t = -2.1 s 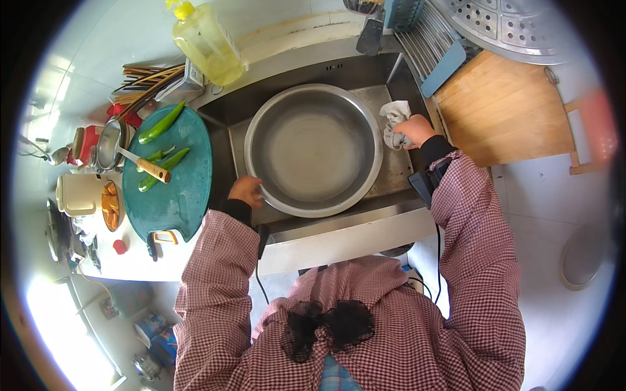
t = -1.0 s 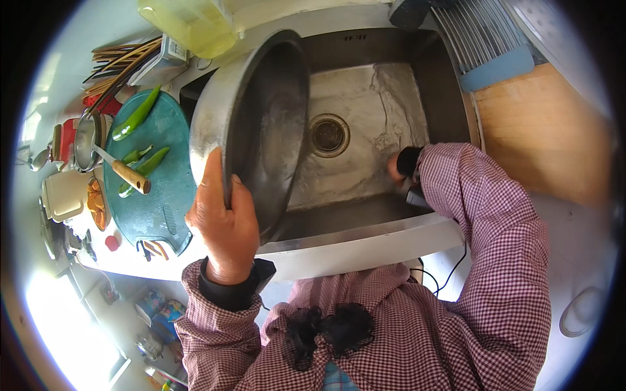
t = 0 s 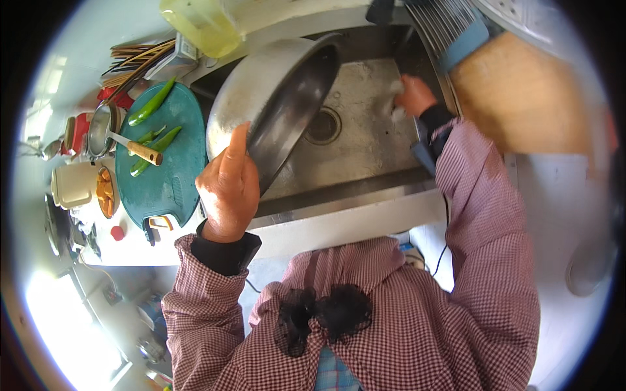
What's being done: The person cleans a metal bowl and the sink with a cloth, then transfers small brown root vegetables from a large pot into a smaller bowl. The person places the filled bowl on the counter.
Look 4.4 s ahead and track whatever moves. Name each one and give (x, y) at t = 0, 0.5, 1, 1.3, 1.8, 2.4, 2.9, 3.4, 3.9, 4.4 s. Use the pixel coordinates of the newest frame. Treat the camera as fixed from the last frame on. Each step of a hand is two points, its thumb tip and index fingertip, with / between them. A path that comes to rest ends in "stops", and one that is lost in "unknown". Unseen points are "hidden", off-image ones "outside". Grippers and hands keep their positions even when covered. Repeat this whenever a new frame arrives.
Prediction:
large metal bowl: (272, 106) (260, 116) (253, 116) (245, 112) (252, 108) (317, 162) (311, 150) (362, 133) (405, 145) (414, 141)
gray dishcloth: (394, 100) (361, 141) (399, 132) (327, 130) (335, 166) (384, 145) (439, 124) (440, 159) (495, 188) (501, 192)
left hand: (241, 158)/(248, 122) (231, 174)/(225, 143) (232, 176)/(228, 144) (230, 172)/(225, 138) (246, 174)/(253, 138) (328, 214)/(340, 185) (313, 208)/(329, 178) (373, 186)/(396, 151) (270, 118)/(268, 116) (312, 131)/(311, 131)
right hand: (398, 101)/(397, 91) (361, 140)/(365, 136) (393, 121)/(398, 121) (340, 144)/(342, 132) (346, 163)/(338, 160) (421, 122)/(416, 114) (444, 116)/(438, 112) (438, 151)/(440, 111) (501, 125)/(490, 135) (499, 130)/(488, 138)

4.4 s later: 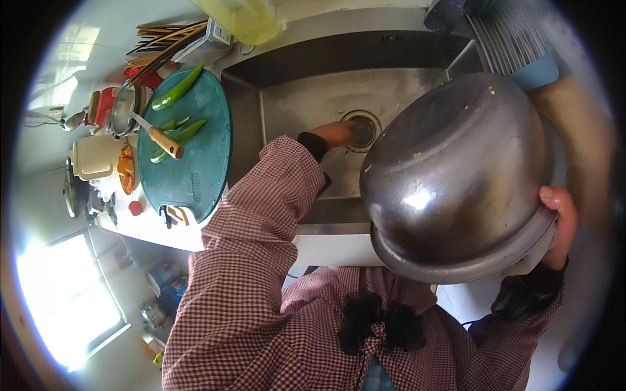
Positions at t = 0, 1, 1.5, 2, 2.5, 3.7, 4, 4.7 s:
large metal bowl: (460, 178) (463, 184) (465, 186) (456, 172) (416, 135) (481, 152) (492, 148) (480, 138)
gray dishcloth: (533, 256) hidden hidden (528, 238) (441, 212) (489, 247) hidden hidden
left hand: (350, 134)/(348, 133) (345, 156)/(347, 155) (354, 151)/(361, 133) (314, 113)/(315, 110) (168, 255)/(168, 234) (360, 168)/(360, 168) (356, 176)/(357, 179) (352, 141)/(347, 139)
right hand: (548, 188)/(536, 194) (548, 213)/(547, 203) (563, 207)/(549, 204) (543, 186)/(538, 170) (426, 165)/(416, 155) (495, 198)/(492, 187) (505, 207)/(502, 188) (504, 184)/(503, 167)

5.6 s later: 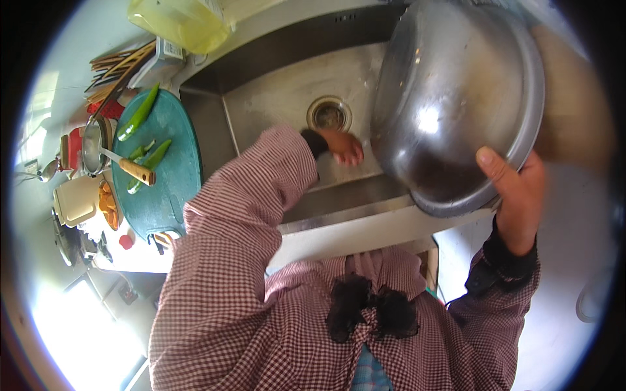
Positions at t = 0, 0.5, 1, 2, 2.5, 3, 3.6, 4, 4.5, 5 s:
large metal bowl: (458, 104) (410, 92) (281, 146) (125, 112) (93, 154) (81, 191) (92, 192) (95, 207) (112, 207) (116, 191)
gray dishcloth: hidden hidden (253, 209) (423, 91) (413, 74) (335, 63) (247, 110) (277, 168) (343, 141) (341, 155)
left hand: (351, 159)/(354, 161) (324, 166)/(314, 104) (228, 223)/(255, 194) (138, 249)/(133, 232) (120, 292)/(116, 284) (131, 311)/(115, 312) (138, 314)/(123, 307) (134, 308)/(120, 307) (142, 317)/(130, 306) (136, 307)/(128, 299)
right hand: (486, 150)/(484, 132) (411, 166)/(424, 138) (276, 251)/(268, 233) (423, 80)/(429, 68) (412, 81)/(414, 75) (332, 73)/(337, 68) (260, 113)/(249, 110) (280, 167)/(273, 174) (343, 136)/(344, 134) (360, 157)/(358, 155)

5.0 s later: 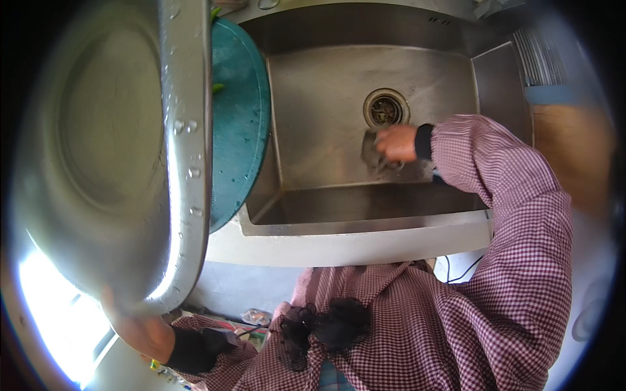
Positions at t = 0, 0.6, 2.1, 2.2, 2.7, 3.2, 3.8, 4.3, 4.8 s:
large metal bowl: (113, 142) (125, 117) (141, 108) (147, 111) (172, 120) (187, 113) (179, 99) (212, 141) (290, 134)
gray dishcloth: (378, 152) (406, 120) (378, 118) (398, 108) (383, 132) (392, 84) (438, 87) (404, 102) (439, 73)
left hand: (122, 297)/(111, 283) (117, 285)/(101, 272) (111, 271)/(114, 253) (110, 272)/(111, 255) (113, 268)/(114, 249) (116, 263)/(121, 245) (131, 267)/(132, 243) (163, 292)/(155, 267) (208, 269)/(191, 231)
right hand: (397, 159)/(396, 157) (431, 127)/(419, 127) (382, 117)/(377, 99) (411, 107)/(410, 90) (394, 139)/(385, 122) (404, 82)/(400, 72) (448, 82)/(447, 74) (395, 92)/(398, 89) (431, 74)/(432, 69)

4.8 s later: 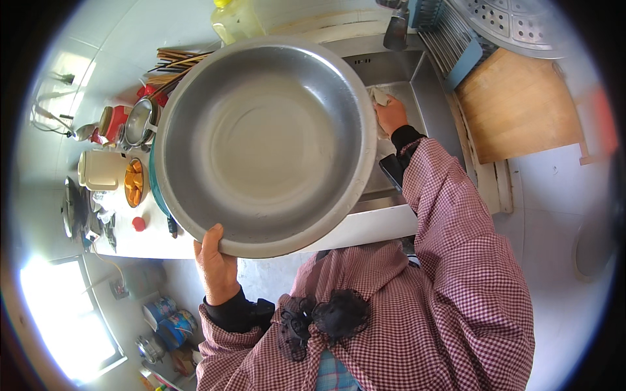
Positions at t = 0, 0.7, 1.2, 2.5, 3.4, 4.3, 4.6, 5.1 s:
large metal bowl: (266, 147) (298, 132) (337, 103) (279, 101) (271, 88) (345, 128) (348, 136) (345, 135)
gray dishcloth: (379, 100) (412, 105) (421, 108) (347, 158) (382, 117) (430, 129) (428, 134) (350, 144)
left hand: (215, 226)/(208, 209) (250, 199)/(246, 182) (271, 174)/(261, 131) (228, 176)/(212, 140) (222, 158)/(202, 127) (292, 144)/(289, 135) (298, 147)/(290, 152) (222, 217)/(226, 230)
right hand: (371, 102)/(374, 99) (403, 110)/(400, 109) (424, 105)/(421, 96) (341, 169)/(339, 150) (374, 114)/(378, 117) (435, 129)/(437, 122) (432, 132)/(434, 110) (431, 100)/(442, 107)

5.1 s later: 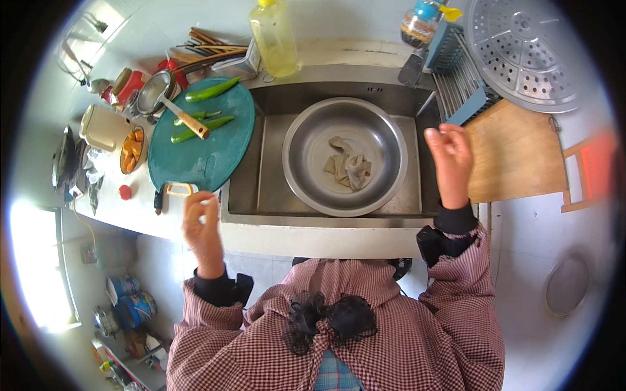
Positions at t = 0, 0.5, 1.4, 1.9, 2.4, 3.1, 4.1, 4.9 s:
gray dishcloth: (347, 164) (347, 164) (347, 164) (347, 159) (340, 162) (340, 162) (340, 162) (360, 151)
left hand: (213, 201)/(214, 214) (245, 231)/(202, 203) (219, 252)/(195, 236) (196, 293)/(186, 281) (179, 283)/(172, 274) (158, 322)/(163, 323) (193, 342)/(188, 342) (229, 366)/(222, 371)
right hand: (430, 135)/(438, 144) (388, 173)/(404, 137) (359, 192)/(353, 185) (351, 175)/(351, 167) (380, 167)/(387, 151) (321, 179)/(331, 175) (373, 169)/(377, 158) (381, 139)/(384, 138)

